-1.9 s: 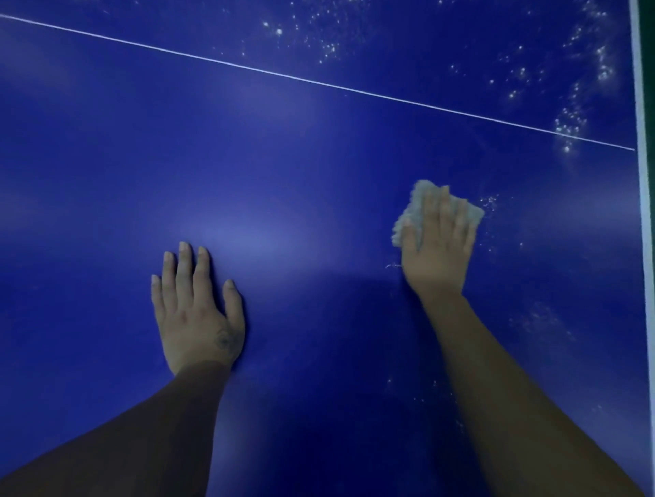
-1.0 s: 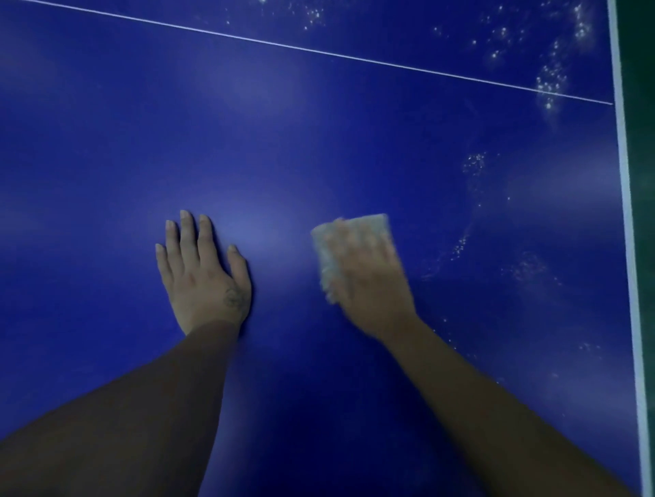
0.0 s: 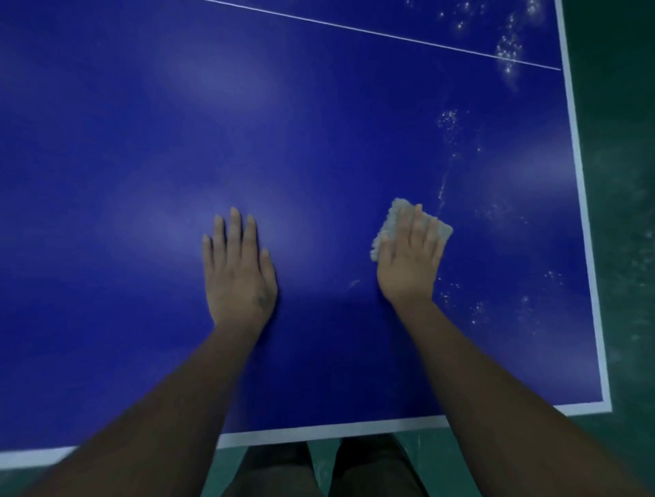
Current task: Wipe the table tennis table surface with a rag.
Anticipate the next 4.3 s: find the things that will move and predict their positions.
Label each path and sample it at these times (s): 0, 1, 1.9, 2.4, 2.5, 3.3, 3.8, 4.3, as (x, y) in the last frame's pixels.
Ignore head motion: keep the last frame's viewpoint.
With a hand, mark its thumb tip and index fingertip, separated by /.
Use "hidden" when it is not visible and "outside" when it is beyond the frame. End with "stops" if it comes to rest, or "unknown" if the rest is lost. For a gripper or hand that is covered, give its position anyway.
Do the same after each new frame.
light blue rag: (410, 237) (355, 322) (463, 380) (451, 363) (479, 332) (446, 301) (443, 258) (473, 215)
left hand: (259, 246)/(241, 218) (279, 303)/(265, 270) (362, 338)/(332, 305) (360, 336)/(333, 305) (360, 336)/(333, 304) (358, 334)/(334, 303) (356, 332)/(333, 302) (386, 250)/(368, 229)
right hand: (391, 235)/(407, 202) (335, 335)/(343, 291) (442, 383)/(455, 348) (433, 375)/(432, 338) (460, 336)/(468, 303) (427, 309)/(430, 273) (432, 265)/(423, 234) (459, 221)/(469, 189)

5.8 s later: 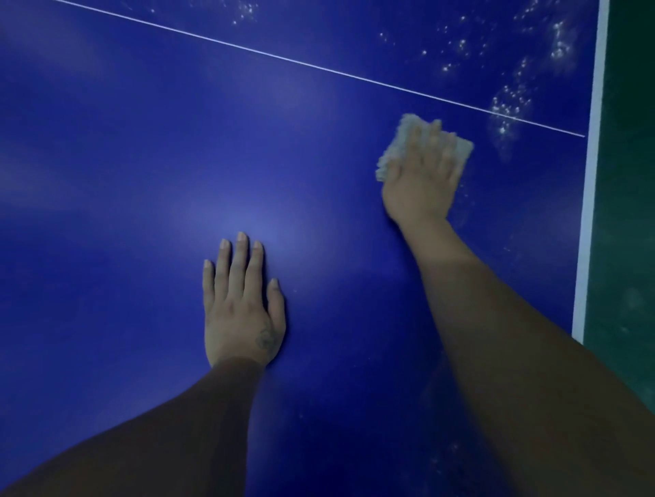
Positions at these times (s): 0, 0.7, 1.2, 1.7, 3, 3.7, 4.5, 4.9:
light blue rag: (424, 154) (502, 144) (426, 201) (471, 238) (330, 395) (421, 437) outside outside
left hand: (266, 277)/(247, 242) (266, 278)/(246, 243) (266, 278)/(246, 243) (265, 279)/(245, 243) (250, 311)/(250, 279) (219, 410)/(217, 365) (249, 424)/(231, 377) (330, 488)/(313, 436)
right hand: (400, 154)/(422, 118) (485, 137)/(506, 116) (405, 211)/(411, 171) (450, 239)/(479, 209) (311, 407)/(311, 363) (392, 435)/(418, 394) outside/(325, 482) outside

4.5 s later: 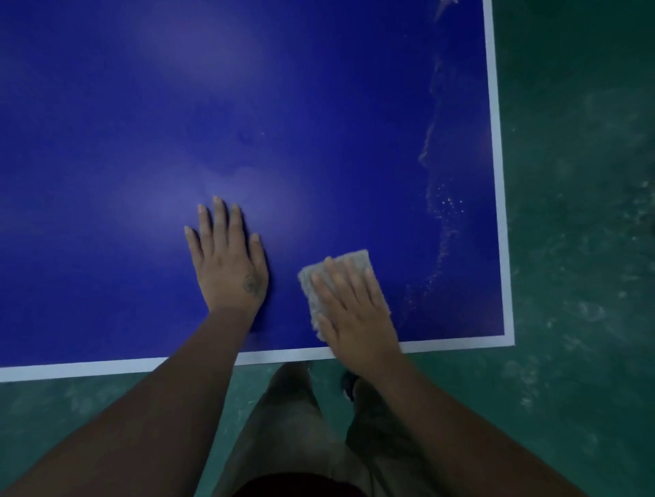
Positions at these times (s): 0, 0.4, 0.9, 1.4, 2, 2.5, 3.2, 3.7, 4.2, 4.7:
light blue rag: (342, 292) (413, 310) (471, 308) (493, 292) (470, 279) (440, 263) (425, 263) (470, 201) (432, 159) (476, 150)
left hand: (250, 231)/(226, 205) (327, 270)/(305, 238) (348, 265)/(315, 240) (363, 261)/(324, 242) (362, 262)/(324, 242) (363, 261)/(325, 241) (363, 260)/(323, 242) (362, 259)/(323, 240) (360, 260)/(324, 240) (365, 258)/(332, 249)
right hand: (322, 309)/(322, 268) (393, 325)/(391, 288) (455, 319)/(455, 285) (471, 301)/(477, 265) (453, 294)/(453, 257) (425, 279)/(419, 243) (413, 283)/(400, 245) (455, 217)/(448, 180) (421, 177)/(406, 142) (463, 168)/(447, 134)

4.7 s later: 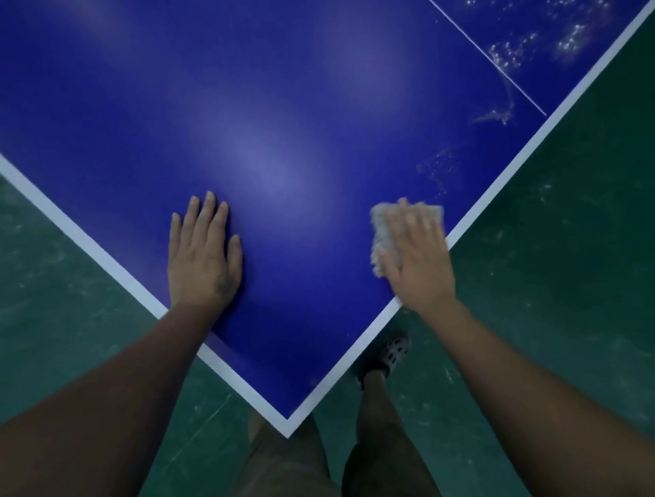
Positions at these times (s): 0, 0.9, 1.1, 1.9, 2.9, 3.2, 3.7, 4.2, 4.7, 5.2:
light blue rag: (407, 239) (449, 146) (415, 201) (456, 175) (533, 115) (529, 118) (517, 40) (499, 53) (524, 87) (528, 44)
left hand: (230, 233)/(212, 203) (332, 241)/(290, 231) (332, 241)/(290, 230) (335, 239)/(293, 227) (421, 166)/(390, 147) (424, 164)/(393, 148) (462, 116)/(426, 116) stops
right hand: (385, 243)/(395, 205) (428, 153)/(436, 114) (404, 221)/(390, 183) (440, 192)/(430, 153) (515, 131)/(506, 96) (521, 135)/(501, 106) (503, 54)/(491, 20) (492, 74)/(470, 44) (517, 108)/(498, 74) (515, 63)/(503, 27)

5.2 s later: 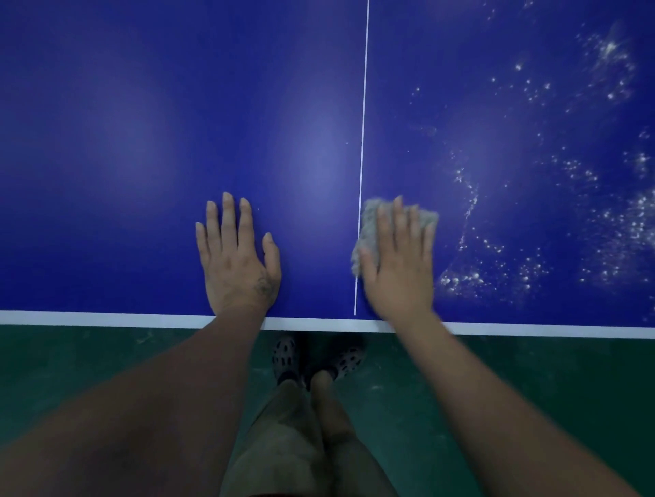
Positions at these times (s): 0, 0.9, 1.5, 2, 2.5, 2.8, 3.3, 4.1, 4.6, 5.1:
light blue rag: (396, 240) (447, 282) (502, 268) (540, 261) (478, 250) (482, 216) (445, 121) (414, 91) (373, 209) (357, 109)
left hand: (262, 233)/(233, 200) (263, 235)/(234, 199) (353, 245)/(331, 212) (383, 245)/(349, 216) (380, 245)/(350, 215) (379, 245)/(350, 215) (379, 246)/(350, 216) (375, 247)/(344, 221) (272, 273)/(229, 266) (240, 258)/(194, 260)
right hand: (368, 243)/(391, 204) (423, 281)/(444, 247) (478, 267)/(500, 234) (514, 263)/(538, 230) (451, 262)/(460, 220) (457, 226)/(470, 187) (418, 126)/(428, 85) (390, 99)/(393, 60) (358, 231)/(345, 192) (335, 122)/(327, 85)

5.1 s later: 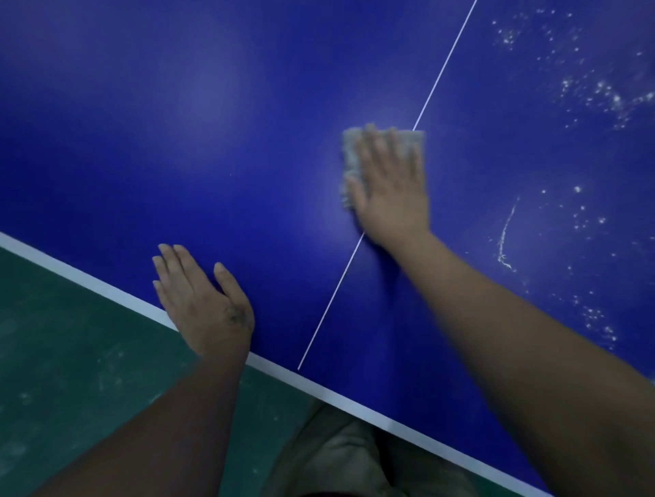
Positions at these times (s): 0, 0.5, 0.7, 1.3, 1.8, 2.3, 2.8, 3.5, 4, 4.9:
light blue rag: (383, 169) (457, 229) (501, 211) (447, 311) (464, 367) (505, 409) (519, 419) (639, 474) (611, 488) outside
left hand: (211, 267)/(169, 252) (255, 269)/(233, 242) (348, 314)/(329, 280) (358, 330)/(336, 293) (388, 355)/(371, 317) (416, 364)/(392, 329) (420, 362)/(392, 328) (428, 365)/(406, 333) (528, 389)/(508, 349) (528, 390)/(511, 352)
right hand: (356, 174)/(364, 134) (430, 237)/(438, 196) (474, 208)/(505, 173) (423, 321)/(431, 279) (444, 381)/(446, 341) (481, 425)/(485, 384) (491, 427)/(508, 387) (609, 468)/(632, 431) (584, 490)/(602, 451) outside

